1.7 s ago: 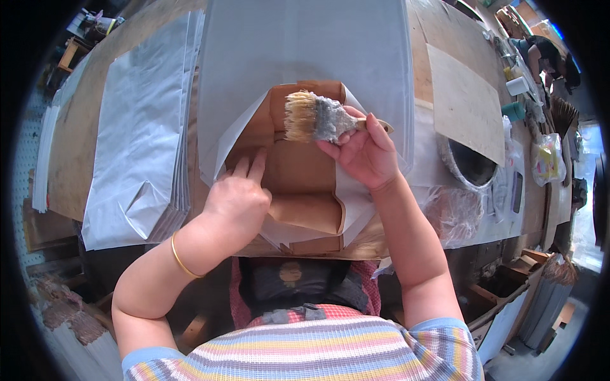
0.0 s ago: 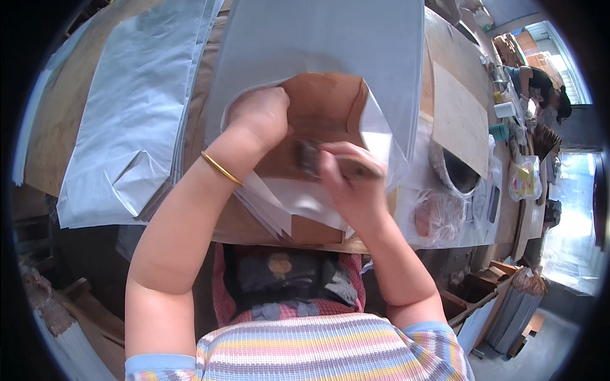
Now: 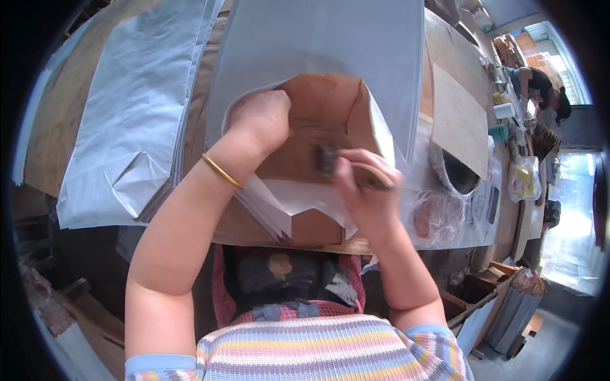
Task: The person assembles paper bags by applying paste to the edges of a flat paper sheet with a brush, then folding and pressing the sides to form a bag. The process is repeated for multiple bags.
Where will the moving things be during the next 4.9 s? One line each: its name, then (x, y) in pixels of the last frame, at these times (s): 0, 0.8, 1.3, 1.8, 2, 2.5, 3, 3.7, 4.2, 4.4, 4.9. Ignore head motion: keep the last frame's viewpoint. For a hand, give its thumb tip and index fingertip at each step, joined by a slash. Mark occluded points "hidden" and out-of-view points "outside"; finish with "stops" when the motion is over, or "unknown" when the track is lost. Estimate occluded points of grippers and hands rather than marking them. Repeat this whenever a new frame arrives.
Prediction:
wooden-handled paste brush: (345, 166) (360, 101) (339, 125) (354, 228) (337, 246) (304, 241) (333, 259) (337, 102) (306, 94) (343, 78) (453, 209)
white paper bag with brown lining: (316, 90) (335, 77) (321, 85) (323, 80) stops
left hand: (282, 128)/(272, 119) (282, 156)/(283, 114) (270, 175)/(278, 135) (278, 157)/(286, 116) (278, 155)/(284, 117) (278, 140)/(285, 124) (277, 139)/(287, 121) (274, 147)/(270, 123) (277, 150)/(269, 130) (276, 146)/(269, 130) (261, 143)/(258, 130)
right hand: (340, 159)/(343, 157) (390, 118)/(371, 98) (368, 127)/(346, 116) (359, 243)/(352, 230) (339, 256)/(335, 247) (314, 253)/(305, 241) (328, 268)/(326, 258) (328, 111)/(327, 94) (306, 88)/(308, 98) (337, 71)/(339, 76) (446, 230)/(449, 217)

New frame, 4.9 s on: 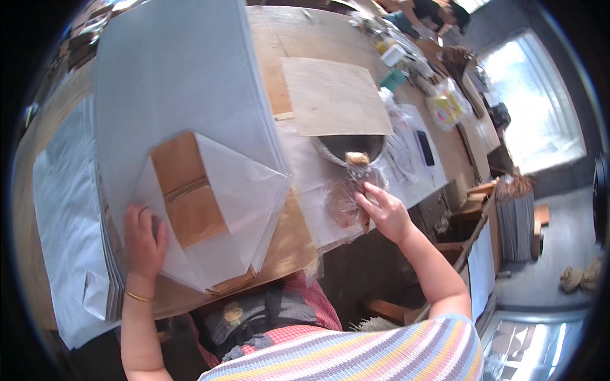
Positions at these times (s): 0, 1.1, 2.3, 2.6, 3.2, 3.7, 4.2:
white paper bag with brown lining: (181, 129) (175, 152) (176, 152) (178, 151) (176, 138) (174, 135) (68, 180)
left hand: (162, 222)/(154, 213) (166, 259)/(175, 235) (167, 227)/(160, 233) (171, 226)/(162, 230) (192, 249)/(165, 207) (200, 246)/(184, 215) (86, 267)/(77, 246)
right hand: (370, 207)/(365, 194) (266, 215)/(236, 200) (236, 207)/(239, 205) (230, 200)/(243, 199) (210, 240)/(206, 195) (244, 210)/(255, 169) (224, 222)/(215, 211)

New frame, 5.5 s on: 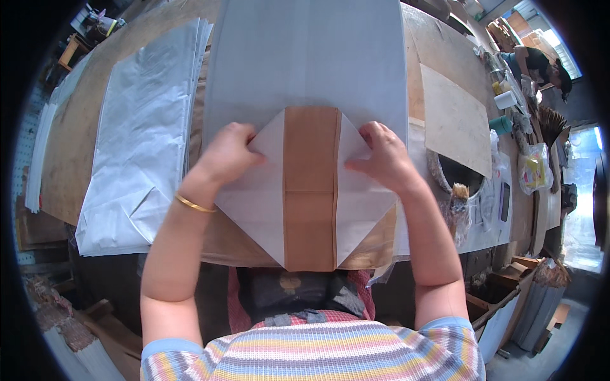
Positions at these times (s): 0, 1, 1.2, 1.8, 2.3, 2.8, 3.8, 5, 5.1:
white paper bag with brown lining: (307, 110) (308, 108) (308, 119) (319, 127) (314, 122) (314, 112) (303, 123) (306, 116) (306, 116)
left hand: (258, 159)/(252, 147) (257, 204)/(252, 157) (254, 167)/(252, 132) (270, 150)/(265, 135) (275, 150)/(272, 133) (261, 129)/(272, 124) (274, 137)/(283, 127) (306, 119)/(301, 116) (306, 119)/(298, 117)
right hand: (352, 157)/(363, 135) (341, 209)/(350, 163) (362, 156)/(360, 146) (359, 163)/(366, 150) (309, 184)/(301, 167) (267, 173)/(268, 168) (361, 158)/(353, 136) (323, 179)/(326, 177) (323, 220)/(325, 210)

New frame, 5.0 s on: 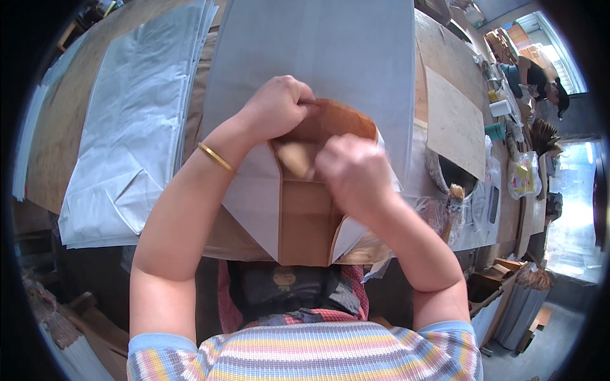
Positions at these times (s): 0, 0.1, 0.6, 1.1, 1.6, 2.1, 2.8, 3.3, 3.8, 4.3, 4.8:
wooden-handled paste brush: (454, 211) (454, 211) (454, 211) (454, 211) (454, 211) (454, 211) (454, 211) (469, 209) (467, 192) (480, 189) (334, 181)
white paper bag with brown lining: (313, 105) (311, 106) (308, 100) (313, 103) (315, 98) (313, 103) (327, 96) (339, 86) (340, 92) (321, 99) (304, 104)
left hand: (313, 107)/(306, 105) (311, 109)/(301, 106) (284, 209)/(280, 197) (252, 201)/(272, 171) (264, 194)/(261, 170) (249, 175)/(243, 180) (255, 202)/(249, 188) (249, 204)/(265, 145) (236, 205)/(257, 161) (258, 203)/(242, 193) (263, 205)/(259, 185)
right hand: (327, 171)/(330, 169) (323, 214)/(325, 204) (327, 201)/(319, 178) (367, 208)/(355, 188) (348, 166)/(349, 164) (346, 176)/(352, 171) (353, 232)/(360, 212) (458, 212)/(462, 203) (461, 195)/(462, 187) (505, 198)/(496, 192) (336, 194)/(328, 175)

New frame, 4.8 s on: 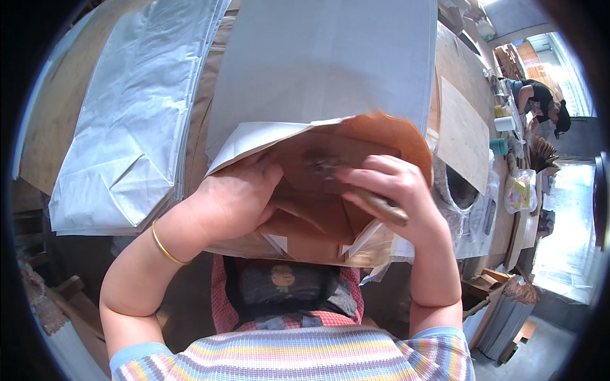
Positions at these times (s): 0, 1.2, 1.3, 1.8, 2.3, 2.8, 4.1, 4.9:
wooden-handled paste brush: (351, 184) (394, 112) (370, 113) (362, 117) (362, 118) (356, 119) (359, 228) (316, 170)
left hand: (270, 201)/(267, 180) (278, 153)/(285, 150) (290, 160)/(294, 158) (273, 145)/(264, 107) (266, 141)/(244, 96) (259, 214)/(264, 211) (290, 155)/(286, 153) (283, 116)/(287, 126)
right hand: (350, 196)/(345, 176) (419, 144)/(404, 122) (404, 137)/(387, 115) (394, 133)/(374, 113) (393, 133)/(374, 115) (386, 128)/(367, 111) (353, 248)/(352, 241) (311, 165)/(309, 165)

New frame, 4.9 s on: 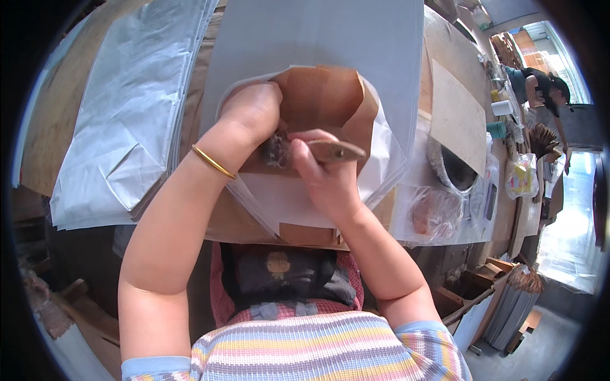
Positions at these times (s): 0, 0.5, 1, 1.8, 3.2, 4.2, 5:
wooden-handled paste brush: (305, 150) (400, 111) (349, 98) (369, 214) (340, 248) (312, 72) (451, 208)
left hand: (274, 103)/(278, 113) (274, 128)/(279, 130) (243, 131)/(233, 98) (273, 154)/(281, 111) (268, 137)/(281, 119) (269, 144)/(267, 127) (256, 139)/(258, 124)
right hand: (301, 146)/(298, 147) (428, 142)/(409, 121) (383, 114)/(363, 97) (368, 229)/(364, 211) (342, 251)/(341, 242) (306, 69)/(314, 79) (447, 221)/(452, 207)

